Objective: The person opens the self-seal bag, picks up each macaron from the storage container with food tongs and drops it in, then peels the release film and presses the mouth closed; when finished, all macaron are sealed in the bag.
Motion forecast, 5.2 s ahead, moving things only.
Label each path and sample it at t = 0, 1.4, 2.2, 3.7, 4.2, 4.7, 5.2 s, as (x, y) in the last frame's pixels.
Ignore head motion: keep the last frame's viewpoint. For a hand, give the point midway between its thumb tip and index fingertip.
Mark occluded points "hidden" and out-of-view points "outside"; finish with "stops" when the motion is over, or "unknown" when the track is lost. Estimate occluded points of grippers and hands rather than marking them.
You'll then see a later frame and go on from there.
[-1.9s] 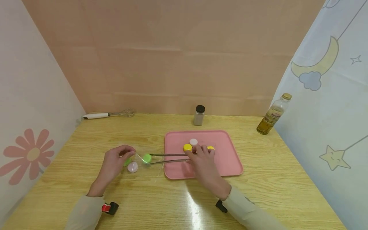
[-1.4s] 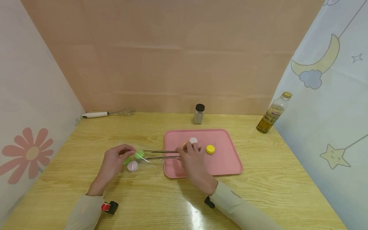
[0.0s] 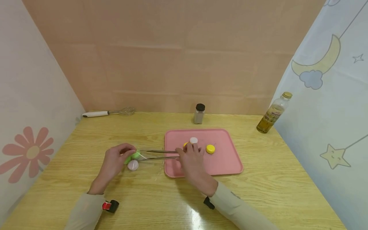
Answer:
metal food tongs: (170, 155) (221, 159) (218, 157) (211, 158) (196, 161) (183, 159) (176, 156)
yellow macaron: (186, 145) (186, 145) (186, 145) (180, 151) (163, 158) (151, 158) (145, 155)
right hand: (178, 157) (236, 165) (230, 161) (223, 162) (207, 165) (193, 162) (184, 158)

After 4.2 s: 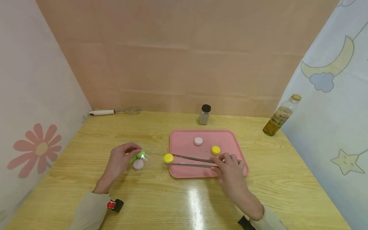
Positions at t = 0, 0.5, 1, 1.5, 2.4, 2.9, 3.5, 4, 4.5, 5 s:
metal food tongs: (201, 162) (188, 159) (181, 157) (180, 156) (184, 158) (196, 158) (229, 162) (251, 168) (251, 168) (244, 163)
yellow macaron: (168, 158) (156, 158) (150, 155) stops
right hand: (213, 166) (198, 163) (189, 159) (187, 158) (193, 161) (207, 162) (245, 170) (269, 178) (266, 175) (259, 170)

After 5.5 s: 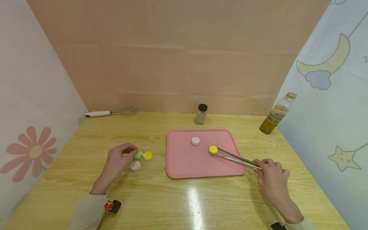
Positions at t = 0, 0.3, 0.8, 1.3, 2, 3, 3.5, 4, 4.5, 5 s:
metal food tongs: (241, 162) (237, 162) (211, 164) (196, 160) (180, 161) (187, 161) (216, 161) (235, 160) (229, 154) (221, 150)
yellow macaron: (213, 149) (206, 153) (180, 159) (164, 158) (149, 163) (146, 166) stops
right hand: (258, 167) (252, 168) (226, 169) (209, 162) (191, 162) (200, 163) (230, 165) (250, 166) (242, 161) (234, 155)

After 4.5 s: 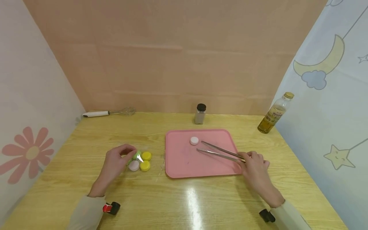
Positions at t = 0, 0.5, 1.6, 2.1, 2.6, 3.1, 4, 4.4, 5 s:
metal food tongs: (228, 154) (220, 149) (220, 150) (207, 157) (190, 160) (185, 157) (192, 158) (212, 157) (260, 154)
pale pink macaron: (194, 141) (193, 141) (193, 142) (177, 151) (159, 157) (155, 155) stops
right hand: (241, 160) (233, 155) (234, 156) (222, 161) (202, 161) (196, 159) (205, 161) (228, 163) (277, 162)

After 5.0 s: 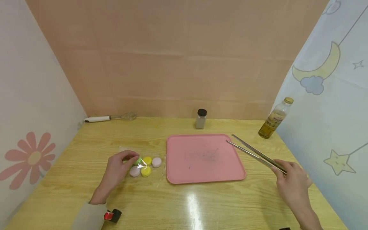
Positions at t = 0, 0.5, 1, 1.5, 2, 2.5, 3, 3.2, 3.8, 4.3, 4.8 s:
metal food tongs: (262, 158) (273, 165) (269, 165) (266, 164) (272, 170) stops
clear self-seal bag: (144, 166) (145, 166) (145, 166) (145, 166) (145, 166) (145, 166) (145, 166) (145, 165) (148, 164) (158, 168) (174, 174)
green macaron: (138, 162) (138, 162) (138, 162) (138, 162) (138, 162) (138, 162) (138, 162) (138, 162) (142, 161) (146, 166) (160, 181)
green macaron: hidden hidden hidden hidden (130, 167) (130, 167) (132, 168) (132, 168) (135, 169) (151, 175) (170, 189)
pale pink macaron: (135, 171) (135, 171) (135, 171) (135, 171) (135, 171) (135, 171) (135, 171) (135, 171) (145, 173) (158, 178) (174, 185)
yellow macaron: (147, 160) (147, 160) (147, 160) (147, 160) (147, 160) (147, 160) (147, 160) (147, 160) (149, 159) (154, 169) (170, 184)
yellow macaron: (146, 171) (146, 171) (146, 171) (146, 171) (146, 171) (146, 171) (146, 171) (146, 171) (154, 168) (166, 173) (184, 180)
pale pink macaron: (156, 162) (156, 162) (156, 162) (156, 162) (156, 162) (156, 162) (156, 162) (156, 162) (157, 157) (159, 164) (172, 177)
left hand: (139, 158) (140, 158) (140, 159) (140, 159) (142, 151) (154, 149) (162, 150) (162, 151) (153, 143) (144, 149) (151, 162)
right hand: (279, 166) (291, 172) (285, 174) (273, 170) (191, 186) (162, 193) (154, 184) (154, 182) (162, 179) (181, 174) (200, 168)

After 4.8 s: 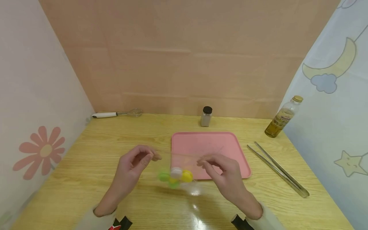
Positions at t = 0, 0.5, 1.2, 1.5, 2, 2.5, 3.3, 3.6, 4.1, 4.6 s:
clear self-seal bag: (177, 170) (185, 176) (189, 172) (188, 172) (186, 178) (184, 182) (182, 182) (182, 181) (177, 181) (177, 182)
green macaron: (164, 176) (172, 185) (173, 185) stops
green macaron: (174, 185) (183, 192) stops
pale pink macaron: (177, 181) (196, 189) (194, 191) (194, 191) (194, 191) (194, 192) (194, 193) (193, 192) hidden hidden
yellow macaron: (174, 180) (180, 188) (181, 184) stops
yellow macaron: (187, 176) (189, 184) (188, 185) (188, 184) (188, 184) (189, 185) (188, 186) (188, 186) hidden hidden
pale pink macaron: (176, 172) (179, 179) (174, 178) (173, 177) (174, 178) (174, 179) stops
left hand: (155, 157) (162, 167) (172, 163) (172, 162) (172, 163) (173, 163) (173, 165) (174, 165) (174, 167) (174, 169)
right hand: (204, 165) (210, 171) (214, 168) (219, 155) (176, 156) (170, 158) (170, 160) (171, 159) (172, 158) (175, 158)

